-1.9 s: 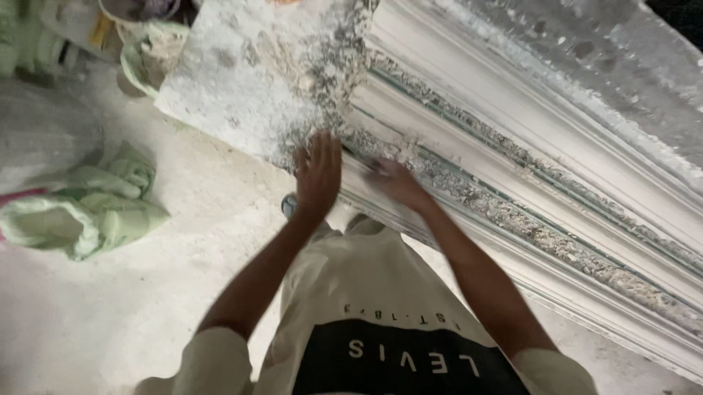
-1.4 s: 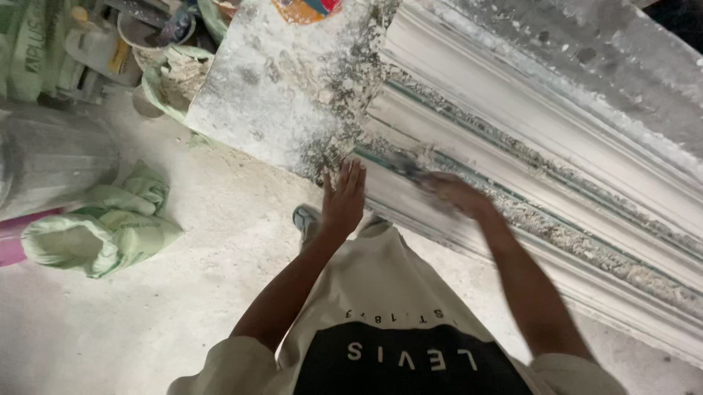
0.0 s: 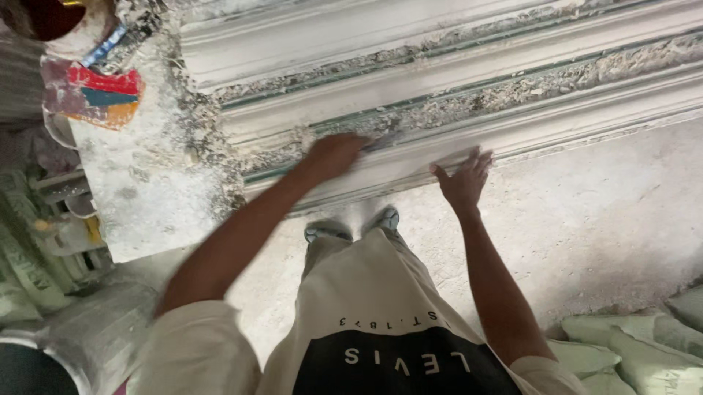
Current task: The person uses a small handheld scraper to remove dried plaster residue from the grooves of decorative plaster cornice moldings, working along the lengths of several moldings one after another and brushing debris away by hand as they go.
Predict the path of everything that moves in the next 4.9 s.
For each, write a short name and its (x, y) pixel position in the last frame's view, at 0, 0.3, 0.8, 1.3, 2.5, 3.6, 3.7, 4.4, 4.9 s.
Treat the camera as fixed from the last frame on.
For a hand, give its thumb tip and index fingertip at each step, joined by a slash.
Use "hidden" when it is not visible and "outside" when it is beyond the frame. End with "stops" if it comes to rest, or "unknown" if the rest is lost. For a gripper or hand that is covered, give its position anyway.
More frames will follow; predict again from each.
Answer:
small metal scraper with purple handle: (373, 143) (259, 184) (314, 169) (427, 141) (319, 163) (513, 122) (507, 121) (548, 103) (306, 170)
left hand: (353, 156)/(365, 144) (241, 201)/(264, 185) (284, 182)/(306, 173) (410, 151)/(410, 144) (309, 176)/(314, 159) (488, 137)/(506, 123) (490, 132)/(501, 122) (536, 121)/(543, 100) (302, 177)/(300, 164)
right hand: (428, 165)/(484, 143) (421, 166)/(474, 145) (427, 169)/(480, 146) (431, 167)/(486, 144) (428, 171)/(485, 152) (418, 174)/(462, 156) (431, 180)/(457, 161) (482, 151)/(537, 124) (457, 159)/(512, 136)

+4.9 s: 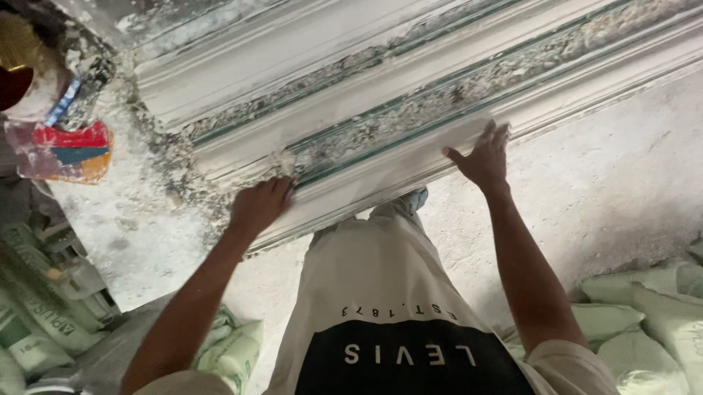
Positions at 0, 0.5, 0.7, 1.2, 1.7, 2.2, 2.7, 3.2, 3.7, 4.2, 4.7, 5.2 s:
small metal scraper with purple handle: (291, 185) (335, 164) (371, 146) (265, 193) (277, 184) (339, 162) (382, 141) (282, 183) (372, 146) (405, 131) (464, 108) (473, 100)
left hand: (288, 193)/(284, 180) (301, 176)/(317, 164) (340, 156)/(352, 145) (257, 194)/(275, 178) (259, 195)/(267, 183) (304, 172)/(312, 164) (369, 147)/(371, 147) (274, 193)/(284, 177) (356, 151)/(360, 148) (379, 135)/(382, 135) (442, 113)/(441, 112) (442, 110)/(451, 101)
right hand: (444, 148)/(499, 115) (440, 150)/(503, 118) (441, 151)/(506, 118) (441, 156)/(501, 125) (448, 153)/(506, 125) (447, 150)/(506, 122) (443, 153)/(505, 119) (442, 158)/(501, 125) (441, 158)/(502, 125) (437, 156)/(500, 124) (435, 159)/(495, 127) (508, 131)/(542, 108)

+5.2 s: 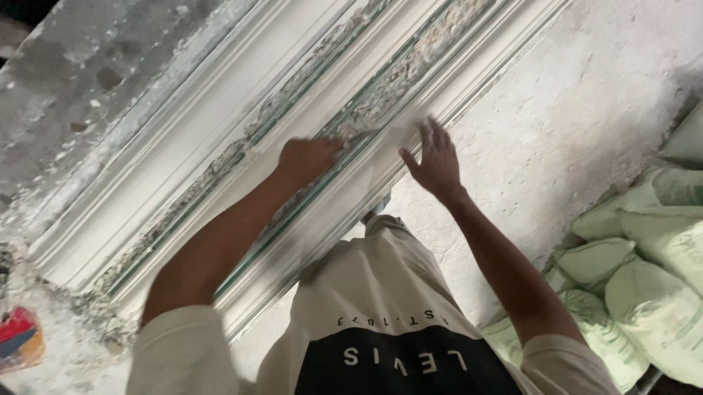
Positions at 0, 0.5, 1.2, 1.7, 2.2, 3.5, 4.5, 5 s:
small metal scraper with purple handle: (353, 138) (337, 157) (415, 84) (357, 146) (396, 108) (420, 100) (435, 49) (505, 8)
left hand: (327, 159)/(333, 146) (332, 162)/(334, 148) (402, 92)/(403, 89) (348, 159)/(351, 143) (388, 123)/(393, 109) (408, 134)/(401, 123) (427, 63)/(426, 53) (483, 41)/(487, 23)
right hand: (397, 152)/(419, 119) (402, 139)/(441, 95) (407, 138)/(445, 88) (405, 135)/(447, 86) (408, 136)/(448, 91) (402, 138)/(435, 106) (464, 68)/(507, 20) (461, 67)/(504, 20)

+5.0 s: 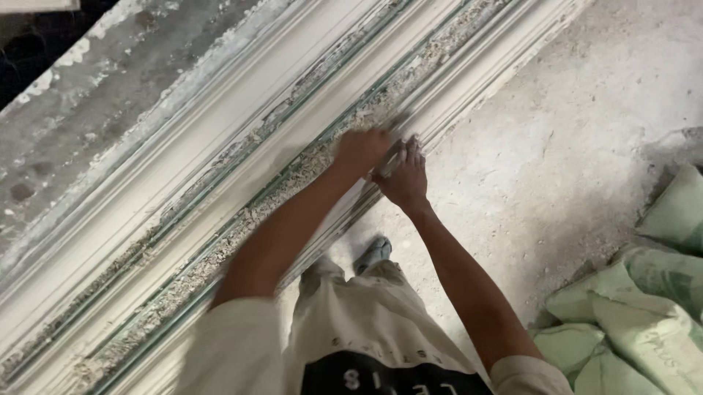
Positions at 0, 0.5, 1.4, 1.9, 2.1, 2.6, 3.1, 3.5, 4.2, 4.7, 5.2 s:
small metal scraper with purple handle: (395, 128) (296, 195) (254, 247) (362, 136) (327, 173) (371, 127) (425, 76) (388, 113) (392, 120) (436, 78) (381, 148)
left hand: (377, 155)/(381, 140) (293, 201)/(280, 186) (232, 261)/(243, 245) (350, 144)/(350, 142) (319, 178)/(319, 171) (361, 134)/(356, 132) (405, 87)/(405, 84) (377, 121)/(381, 108) (381, 131)/(380, 118) (425, 95)/(427, 84) (367, 171)/(379, 155)
right hand: (365, 174)/(405, 134) (361, 178)/(402, 137) (375, 180)/(417, 138) (375, 181)/(420, 138) (374, 181)/(417, 138) (395, 174)/(415, 145) (465, 97)/(504, 57) (452, 110)/(489, 68) (456, 109)/(496, 66) (460, 103)/(500, 61) (454, 110)/(498, 64)

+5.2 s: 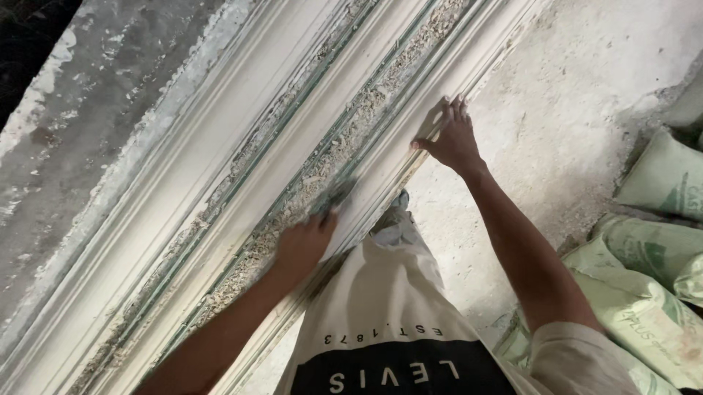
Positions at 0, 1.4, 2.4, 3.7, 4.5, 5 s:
small metal scraper with purple handle: (336, 200) (343, 168) (427, 77) (399, 82) (471, 5) outside
left hand: (325, 226)/(335, 207) (338, 190)/(332, 173) (418, 102)/(426, 81) (387, 101)/(382, 83) (465, 18)/outside outside
right hand: (407, 147)/(448, 91) (405, 150)/(445, 99) (468, 56)/(509, 9) (469, 60)/(510, 4) (478, 60)/(523, 1) (472, 71)/(506, 21)

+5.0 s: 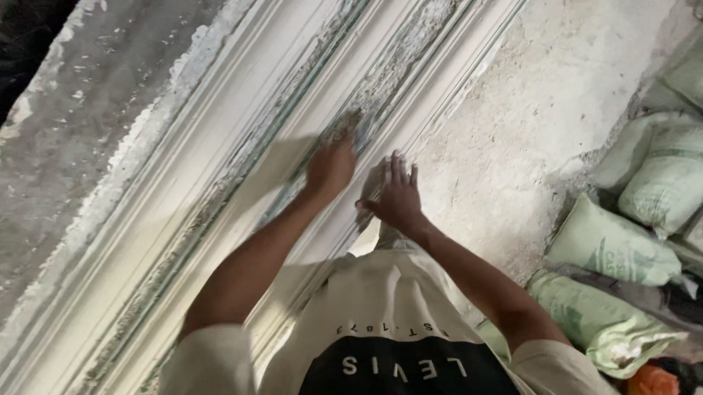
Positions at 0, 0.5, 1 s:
small metal scraper with purple handle: (358, 132) (329, 192) (389, 113)
left hand: (350, 154)/(350, 148) (314, 209)/(319, 190) (380, 137)/(381, 125)
right hand: (358, 205)/(389, 157) (422, 112)/(453, 63) (417, 114)/(453, 59)

